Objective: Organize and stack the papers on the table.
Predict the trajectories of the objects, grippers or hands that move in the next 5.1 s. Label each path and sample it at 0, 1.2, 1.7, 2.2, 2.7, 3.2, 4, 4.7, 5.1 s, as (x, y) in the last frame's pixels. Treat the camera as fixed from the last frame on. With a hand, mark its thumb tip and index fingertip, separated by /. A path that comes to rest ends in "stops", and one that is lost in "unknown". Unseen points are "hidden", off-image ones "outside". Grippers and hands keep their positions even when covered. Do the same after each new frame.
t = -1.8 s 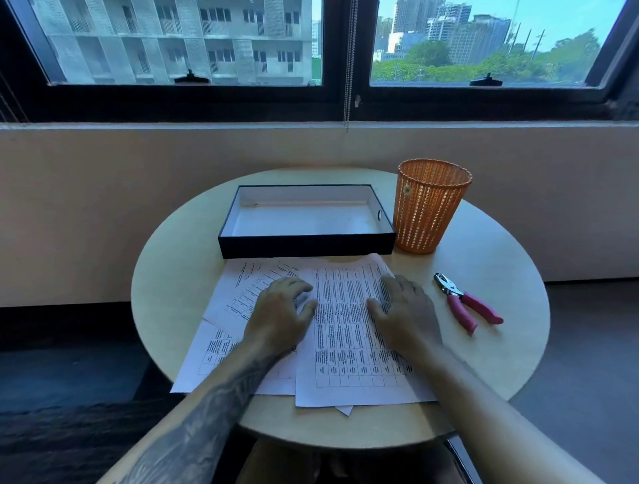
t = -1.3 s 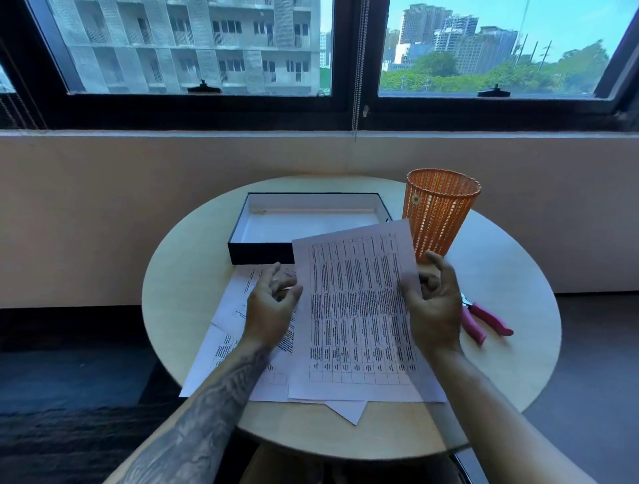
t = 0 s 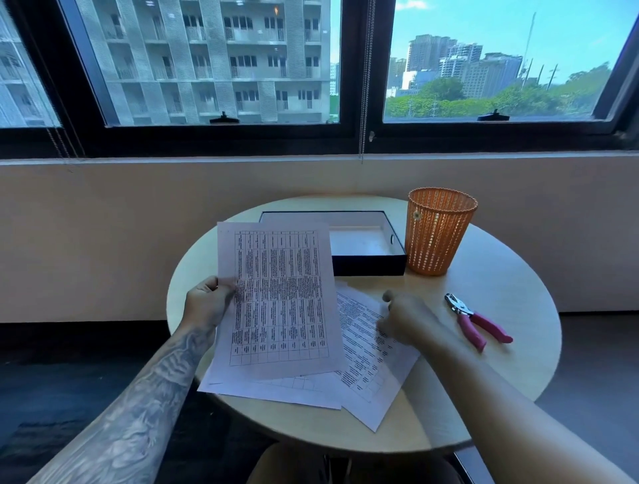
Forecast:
printed paper sheet: (279, 297) (279, 297) (328, 357) (339, 325) hidden hidden hidden hidden hidden
printed paper sheet: (364, 349) (355, 263) (347, 271) (360, 233) (337, 231) (348, 242) (337, 273) (256, 240) (258, 249)
printed paper sheet: (270, 387) (270, 387) (270, 387) (270, 387) (270, 387) (270, 387) (270, 387) (290, 348) (360, 366)
left hand: (239, 282)/(241, 282) (265, 285)/(269, 278) (294, 263)/(298, 266) (299, 239)/(297, 234) (283, 232)/(288, 225) (260, 232)/(267, 228) (280, 289)/(285, 276) (219, 268)/(220, 265) (223, 278)/(220, 270)
right hand: (382, 324)/(384, 304) (401, 276)/(400, 281) (390, 296)/(391, 281) (403, 258)/(401, 244) (410, 256)/(426, 247) (417, 256)/(410, 249) (393, 282)/(391, 270) (329, 339)/(330, 332) (364, 328)/(379, 303)

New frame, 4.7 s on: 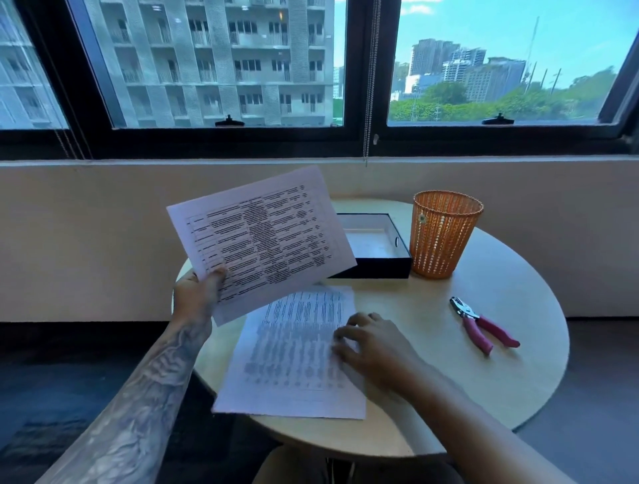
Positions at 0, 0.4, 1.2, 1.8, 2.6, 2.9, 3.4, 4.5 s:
printed paper sheet: (262, 242) (264, 250) (279, 259) hidden hidden hidden hidden hidden
printed paper sheet: (297, 349) (367, 369) (370, 328) (369, 271) (344, 234) (351, 246) (353, 299) (347, 275)
left hand: (225, 269)/(226, 266) (229, 280)/(226, 272) (260, 274)/(268, 271) (274, 241)/(249, 233) (289, 250)/(296, 240) (290, 245)/(302, 241) (280, 270)/(291, 265) (282, 295)/(293, 284)
right hand: (334, 342)/(335, 334) (369, 331)/(384, 305) (379, 272)/(378, 255) (410, 237)/(404, 238) (398, 274)/(418, 264) (398, 283)/(399, 269) (415, 291)/(406, 279) (401, 308)/(397, 292)

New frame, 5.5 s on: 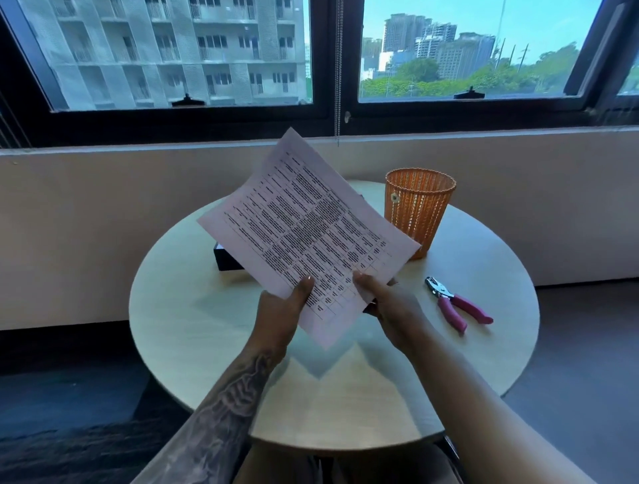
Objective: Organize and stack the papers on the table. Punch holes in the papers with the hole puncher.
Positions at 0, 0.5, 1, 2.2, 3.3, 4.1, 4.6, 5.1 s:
printed paper sheet: (308, 232) (285, 243) (270, 245) (263, 245) (258, 244) (263, 239) (267, 241) (261, 240)
pink-handled hole puncher: (453, 302) (440, 297) (385, 293) (352, 339) (342, 346) (344, 346) (344, 344) (352, 344)
left hand: (312, 278)/(308, 272) (296, 281)/(293, 281) (288, 278)/(284, 284) (281, 277)/(277, 286) (278, 277)/(278, 282) (281, 279)/(283, 286) stops
right hand: (357, 276)/(355, 267) (428, 304)/(448, 292) (388, 297)/(382, 299) (346, 320)/(351, 352) (330, 321)/(346, 354) (326, 321)/(351, 356) (324, 320)/(352, 355) (337, 318)/(356, 348)

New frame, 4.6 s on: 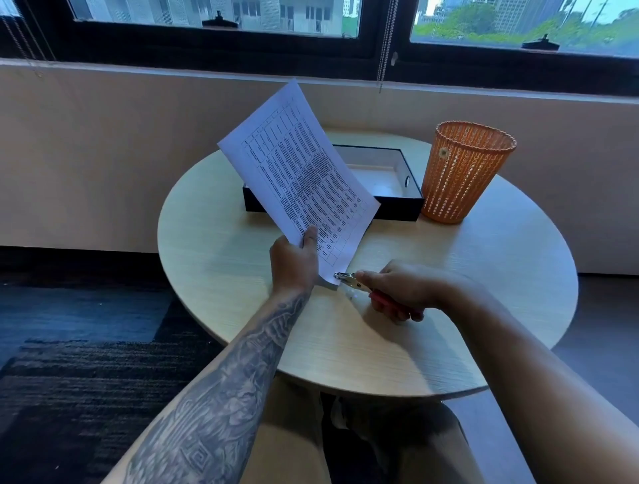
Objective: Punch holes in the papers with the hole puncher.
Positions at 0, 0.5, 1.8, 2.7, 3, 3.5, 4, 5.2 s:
printed paper sheet: (302, 183) (296, 180) (292, 188) (292, 190) (285, 194) (292, 198) (298, 200) (294, 194)
pink-handled hole puncher: (377, 295) (391, 298) (413, 275) (405, 280) (395, 279) (391, 280) (394, 284) (457, 302)
left hand: (314, 225)/(314, 235) (313, 223)/(312, 233) (311, 232)/(296, 243) (311, 235)/(299, 249) (303, 241)/(300, 262) (304, 243)/(303, 255) (305, 244)/(305, 261) (306, 241)/(298, 244)
right hand: (353, 271)/(377, 308) (368, 270)/(383, 302) (387, 260)/(393, 292) (380, 261)/(389, 299) (368, 260)/(385, 296) (363, 264)/(384, 296) (361, 265)/(383, 296) (407, 264)/(423, 250)

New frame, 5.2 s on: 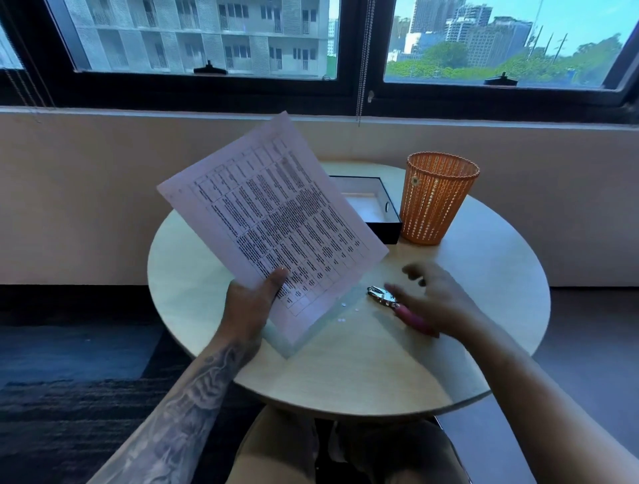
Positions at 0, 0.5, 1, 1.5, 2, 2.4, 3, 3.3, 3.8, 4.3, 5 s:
printed paper sheet: (277, 225) (308, 232) (316, 185) (297, 202) (254, 213) (248, 209) (252, 207) (256, 208) (256, 213) (258, 217) (288, 214)
pink-handled hole puncher: (401, 309) (401, 309) (401, 309) (401, 309) (405, 302) (381, 315) (364, 320) (360, 315) (358, 316) (356, 313) (370, 319)
left hand: (289, 268)/(282, 270) (288, 268)/(289, 266) (331, 288)/(340, 301) (334, 284)/(344, 305) (308, 275)/(318, 293) (305, 266)/(318, 288) (309, 262)/(320, 283) (312, 265)/(323, 283) (312, 267)/(323, 284) (313, 269)/(327, 288) (330, 280)/(322, 273)
right hand: (386, 285)/(402, 271) (370, 254)/(360, 243) (361, 231)/(358, 221) (369, 229)/(360, 234) (397, 308)/(409, 295) (379, 297)/(362, 319) (358, 299)/(342, 326) (354, 289)/(341, 324) (354, 287)/(342, 324) (353, 288)/(342, 324) (356, 287)/(361, 327)

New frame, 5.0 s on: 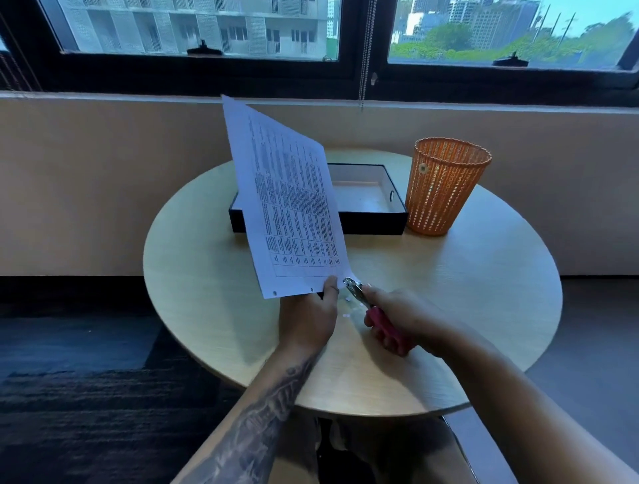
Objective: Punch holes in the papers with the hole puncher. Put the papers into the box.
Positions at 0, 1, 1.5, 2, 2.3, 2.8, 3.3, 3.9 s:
printed paper sheet: (290, 205) (296, 200) (300, 194) (350, 181) (352, 184) (331, 191) (307, 141) (340, 223)
pink-handled hole puncher: (376, 316) (378, 319) (418, 300) (425, 314) stops
left hand: (333, 274)/(325, 267) (329, 275)/(323, 266) (336, 277)/(340, 291) (344, 274)/(349, 305) (267, 192)/(271, 191) (279, 194)/(285, 187) (276, 187)/(278, 176) (258, 189)/(277, 192)
right hand: (361, 282)/(366, 323) (361, 285)/(368, 325) (409, 306)/(426, 301) (396, 210)/(394, 193) (401, 202)/(399, 186) (377, 201)/(376, 188) (387, 197)/(384, 205) (393, 209)/(388, 198)

